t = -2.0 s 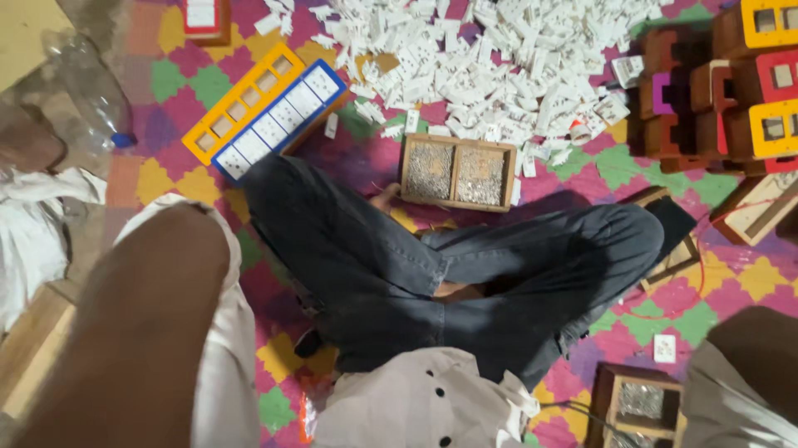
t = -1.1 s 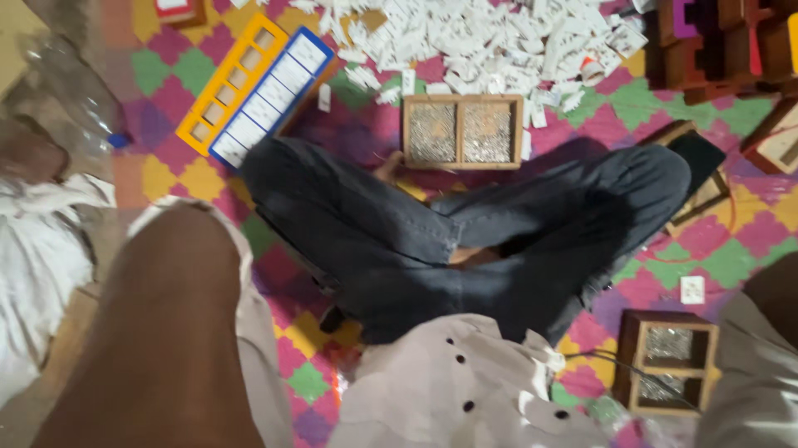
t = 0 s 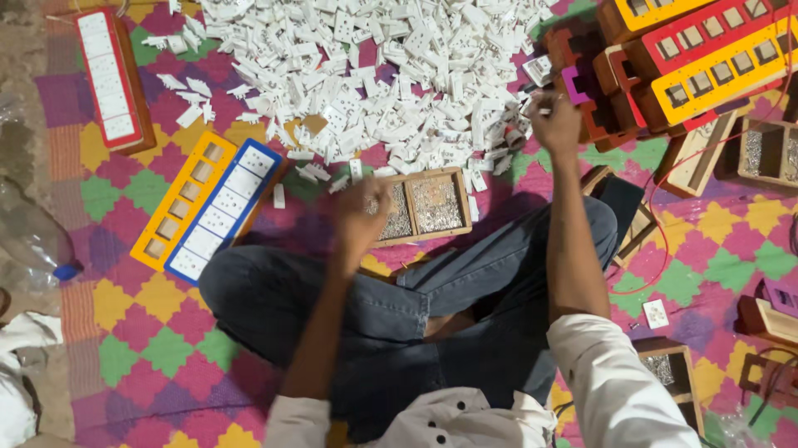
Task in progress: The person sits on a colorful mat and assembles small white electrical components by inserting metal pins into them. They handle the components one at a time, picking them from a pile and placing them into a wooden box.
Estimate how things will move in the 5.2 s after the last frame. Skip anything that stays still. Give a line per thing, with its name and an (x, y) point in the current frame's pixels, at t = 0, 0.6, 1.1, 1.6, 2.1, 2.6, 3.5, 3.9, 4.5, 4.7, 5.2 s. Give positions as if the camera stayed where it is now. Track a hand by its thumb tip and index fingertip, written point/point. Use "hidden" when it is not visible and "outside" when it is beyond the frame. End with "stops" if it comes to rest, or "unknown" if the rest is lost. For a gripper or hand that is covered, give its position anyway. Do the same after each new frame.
small white switch component: hidden hidden (429, 159) (408, 183) stops
left hand: (390, 194)/(388, 187) (425, 226)/(427, 216) (412, 185)/(419, 178) (408, 190)/(405, 179) (406, 189)/(401, 178) (404, 187)/(399, 177) (404, 187)/(398, 178) (403, 188)/(397, 179) (404, 189)/(399, 180) (405, 190)/(400, 181) (408, 188)/(397, 172)
right hand: (535, 103)/(539, 98) (492, 130)/(500, 119) (434, 172)/(436, 150) (415, 173)/(413, 175) (415, 179)/(412, 178) (418, 178)/(416, 176) (417, 182)/(419, 168) (417, 188)/(422, 165) (418, 178)/(417, 172) (414, 182)/(414, 177) (416, 183)/(415, 178)

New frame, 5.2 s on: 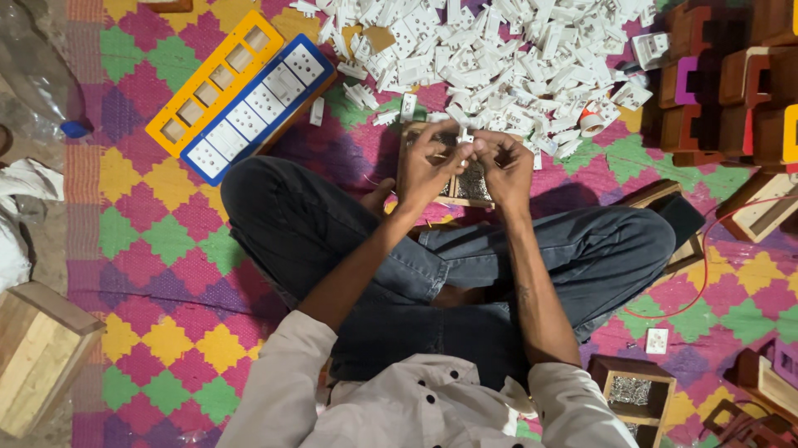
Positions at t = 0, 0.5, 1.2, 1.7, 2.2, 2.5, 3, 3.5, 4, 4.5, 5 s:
small white switch component: (465, 137) (473, 143) (469, 143) (469, 141) (466, 136) (454, 150) (463, 149) (438, 149) hidden hidden hidden
left hand: (467, 147)/(457, 123) (482, 163)/(472, 123) (479, 162)/(468, 120) (478, 158)/(468, 118) (472, 150)/(462, 125) (443, 131)/(452, 142) (459, 143)/(465, 137) (433, 135)/(440, 160) (491, 125)/(494, 82) (416, 113)/(425, 119) (403, 119)/(409, 122)
right hand: (475, 143)/(475, 136) (505, 130)/(482, 129) (481, 139)/(482, 128) (482, 140)/(485, 127) (479, 139)/(482, 125) (470, 147)/(467, 135) (480, 144)/(474, 129) (481, 145)/(475, 131) (463, 186)/(451, 167) (454, 130)/(456, 119) (419, 54)/(429, 39)

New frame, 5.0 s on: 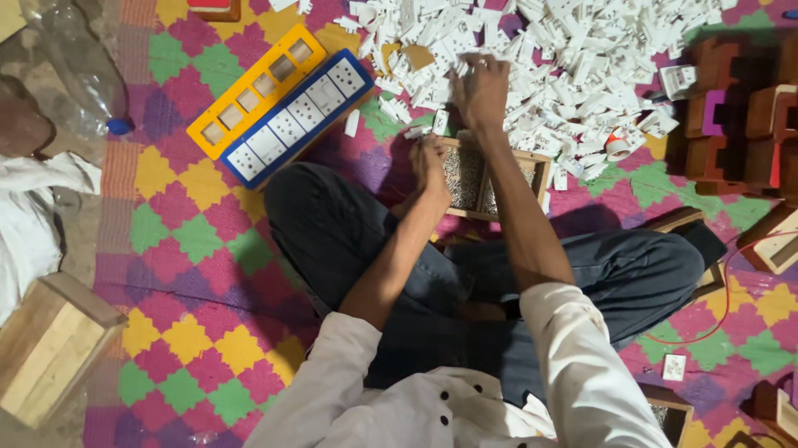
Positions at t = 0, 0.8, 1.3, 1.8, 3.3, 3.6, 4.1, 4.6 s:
left hand: (431, 135)/(437, 137) (480, 130)/(475, 141) (486, 135)/(484, 146) (489, 136)/(488, 145) (486, 134)/(478, 143) (488, 133)/(481, 142) stops
right hand: (454, 74)/(464, 60) (498, 146)/(487, 156) (497, 157)/(491, 148) (503, 150)/(492, 145) (488, 158)/(491, 150) stops

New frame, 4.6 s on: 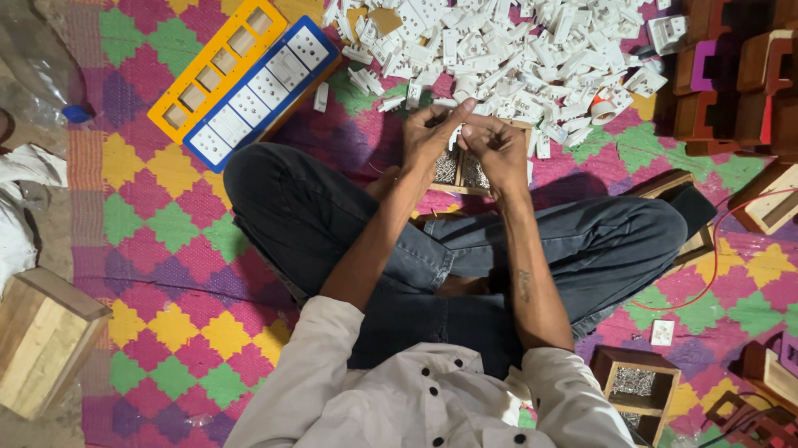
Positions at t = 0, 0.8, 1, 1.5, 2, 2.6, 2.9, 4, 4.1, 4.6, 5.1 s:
small white switch component: (455, 137) (454, 136) (456, 135) (465, 125) (467, 118) (449, 113) (395, 108) (361, 111) stops
left hand: (467, 108)/(459, 119) (467, 108)/(459, 123) (467, 106)/(461, 121) (475, 109)/(467, 117) (480, 111)/(474, 118) (448, 92)/(457, 107) (372, 97)/(418, 95) (433, 103)/(447, 111) (442, 108)/(453, 113) (460, 113)/(470, 119) (478, 111)/(483, 105)
right hand: (466, 128)/(464, 120) (465, 129)/(464, 120) (466, 129)/(465, 120) (474, 121)/(473, 115) (486, 116)/(478, 112) (480, 121)/(483, 110) (468, 125)/(470, 115) (516, 70)/(516, 54) (522, 77)/(518, 58) (516, 73)/(521, 58) (480, 125)/(500, 100)

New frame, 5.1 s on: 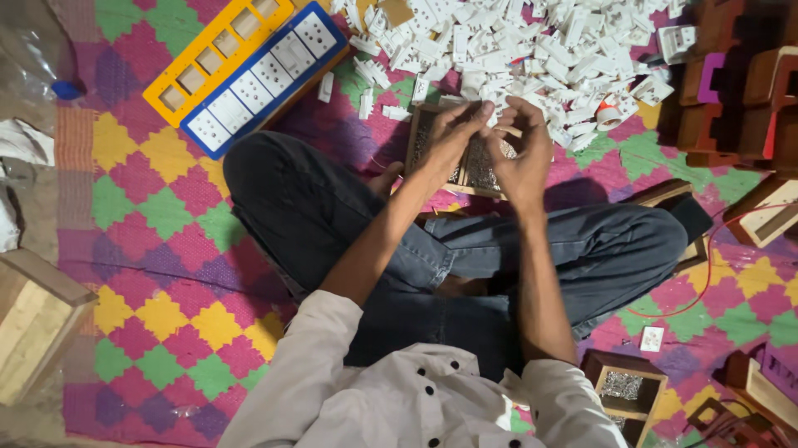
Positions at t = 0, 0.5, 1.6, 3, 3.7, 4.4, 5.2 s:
small white switch component: (495, 116) (496, 124) (496, 122) (490, 120) (491, 119) (488, 122) (477, 131)
left hand: (486, 110)/(490, 105) (497, 124)/(497, 116) (493, 122)/(493, 117) (488, 116)/(487, 114) (488, 117)/(488, 114) (485, 115)/(488, 119) (479, 113)/(491, 123)
right hand: (489, 125)/(510, 101) (512, 122)/(514, 118) (514, 122)/(512, 123) (509, 123)/(510, 123) (508, 130)/(510, 119) (501, 127)/(505, 122) (494, 129)/(494, 124)

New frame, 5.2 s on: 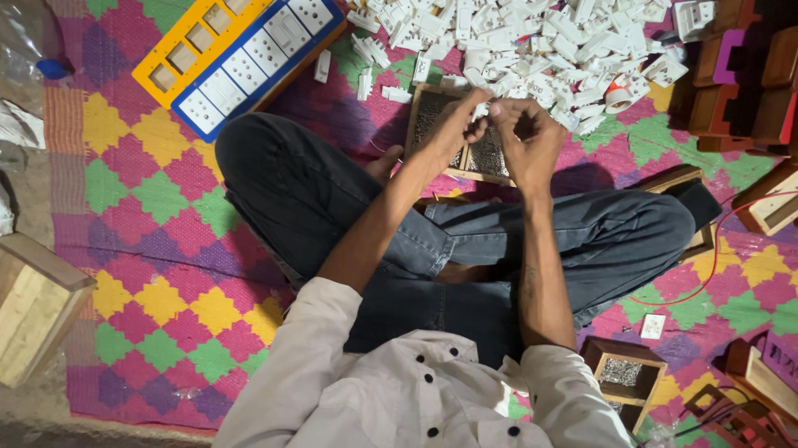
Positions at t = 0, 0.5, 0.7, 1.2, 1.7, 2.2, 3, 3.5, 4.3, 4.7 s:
small white switch component: (480, 112) (474, 113) (469, 100) (501, 127) hidden hidden hidden hidden hidden hidden
left hand: (482, 93)/(495, 103) (476, 92)/(487, 106) (464, 89)/(478, 99) (497, 113)/(504, 119) (481, 117)/(489, 111) (475, 104)/(482, 111) (505, 97)/(507, 96) (507, 102)/(504, 99) stops
right hand: (498, 110)/(498, 105) (490, 121)/(495, 106) (470, 135)/(473, 120) (481, 129)/(497, 104) (618, 70)/(677, 39) (587, 122)/(603, 125) (528, 108)/(518, 114) (523, 115)/(525, 110) (511, 124)/(527, 100) (510, 115)/(514, 99)

